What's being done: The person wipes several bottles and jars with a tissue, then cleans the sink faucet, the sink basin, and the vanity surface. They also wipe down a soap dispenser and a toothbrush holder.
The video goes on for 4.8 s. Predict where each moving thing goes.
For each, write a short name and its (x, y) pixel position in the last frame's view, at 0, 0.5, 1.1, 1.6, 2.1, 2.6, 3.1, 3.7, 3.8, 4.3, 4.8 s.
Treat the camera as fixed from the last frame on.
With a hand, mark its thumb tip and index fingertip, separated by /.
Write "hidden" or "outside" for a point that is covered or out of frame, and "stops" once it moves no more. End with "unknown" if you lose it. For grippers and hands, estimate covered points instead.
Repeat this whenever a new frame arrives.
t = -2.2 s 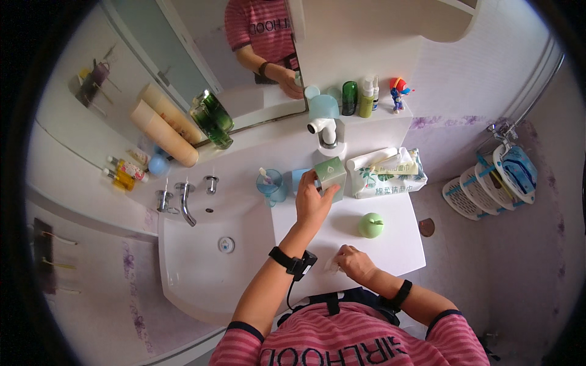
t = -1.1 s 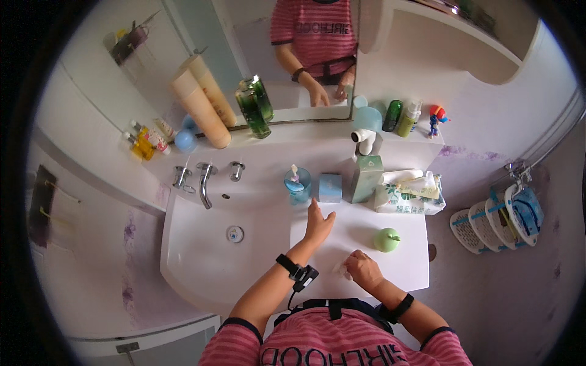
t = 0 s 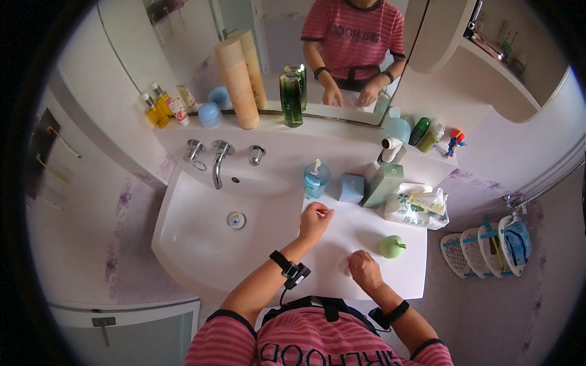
crumpled white tissue: (346, 266) (341, 223) (340, 224) (303, 198) (335, 260) (406, 257) (393, 268) (393, 270) (391, 265) (325, 258) (376, 297)
blue toothbrush cup: (316, 180) (316, 178) (330, 182) stops
green apple-shaped jar: (392, 246) (392, 246) (392, 246) (392, 246) (392, 246) (392, 246) (356, 198) (351, 174) (351, 176) (356, 180) (356, 180)
left hand: (332, 214)/(320, 202) (319, 196)/(315, 196) (331, 204)/(322, 195) (282, 226)/(277, 212) (309, 244)/(308, 230) (387, 258)/(380, 226) (362, 205)/(341, 187) (356, 187)/(341, 158) (355, 189)/(340, 159) (357, 209)/(348, 190) (370, 229)/(370, 215)
right hand: (351, 263)/(350, 261) (345, 227)/(343, 222) (344, 229)/(344, 221) (306, 204)/(304, 197) (338, 272)/(335, 263) (407, 268)/(407, 259) (399, 274)/(398, 268) (399, 273)/(398, 266) (397, 268)/(396, 261) (338, 265)/(329, 256) (389, 285)/(381, 281)

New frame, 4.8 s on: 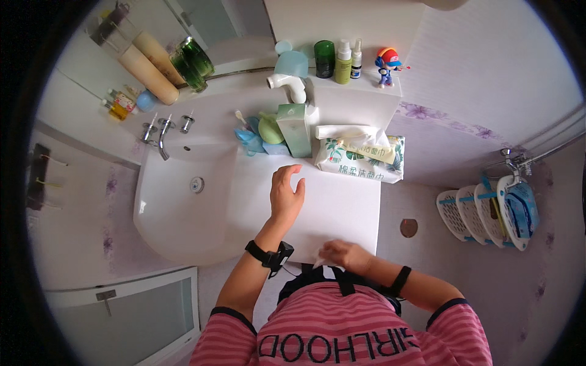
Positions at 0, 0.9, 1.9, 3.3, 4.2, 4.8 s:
crumpled white tissue: (320, 261) (308, 261) (277, 219) (279, 196) (420, 224) (406, 198)
left hand: (302, 183)/(299, 167) (279, 230)/(280, 234) (237, 237)/(237, 234) (246, 226)/(242, 215) (361, 158)/(363, 120) (349, 164)/(355, 161)
right hand: (337, 248)/(325, 243) (314, 254)/(310, 252) (290, 225)/(281, 219) (292, 200)/(283, 190) (427, 227)/(426, 220) (414, 202)/(412, 196)

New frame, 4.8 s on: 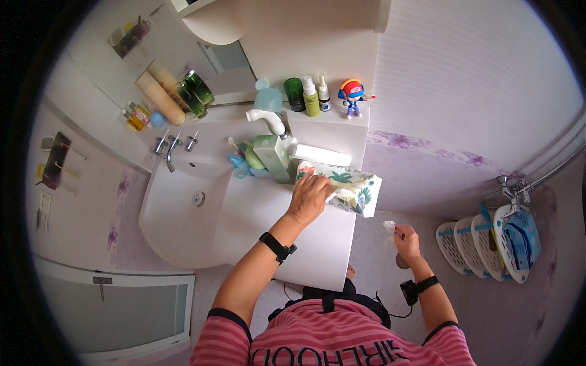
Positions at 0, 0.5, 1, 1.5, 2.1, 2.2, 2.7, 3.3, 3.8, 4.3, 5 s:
crumpled white tissue: (389, 228) (381, 174) (360, 184) (374, 191) (379, 183) (351, 186) (323, 198) (305, 173) (398, 203) (352, 163) (334, 153)
leaf-print tissue pack: (338, 188) (338, 191) (247, 219) stops
white cylindrical roll: (322, 156) (322, 156) (322, 156) (322, 156) (346, 205) (333, 227) (262, 225) (272, 219) (271, 219) (280, 216) (269, 222)
left hand: (325, 190)/(330, 187) (323, 190)/(327, 185) (235, 222)/(237, 214) (313, 195)/(315, 175) (339, 216)/(336, 196) (334, 238)/(327, 217) (278, 239)/(265, 223) (286, 233)/(271, 216) (287, 232)/(273, 216) (294, 228)/(280, 212) (285, 233)/(271, 218)
right hand: (397, 232)/(396, 225) (385, 183)/(385, 178) (365, 192)/(364, 186) (378, 198)/(378, 191) (385, 191)/(383, 184) (366, 187)/(360, 181) (334, 199)/(325, 196) (313, 176)/(305, 172) (396, 199)/(397, 196) (363, 166)/(360, 161) (345, 157)/(339, 154)

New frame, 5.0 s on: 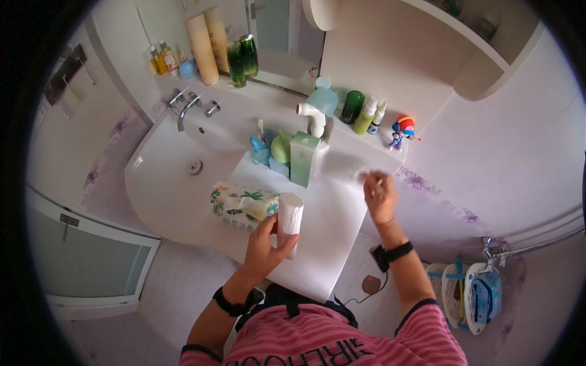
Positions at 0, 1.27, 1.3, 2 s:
crumpled white tissue: (361, 173) (341, 220) (351, 207) (374, 206)
white cylindrical roll: (288, 223) (307, 221) (308, 221) (343, 195)
left hand: (298, 237)/(286, 218) (313, 236)/(304, 216) (316, 236)/(307, 216) (337, 207)/(337, 189)
right hand: (368, 180)/(365, 175) (339, 224)/(339, 222) (348, 216)/(349, 213) (375, 214)/(377, 211)

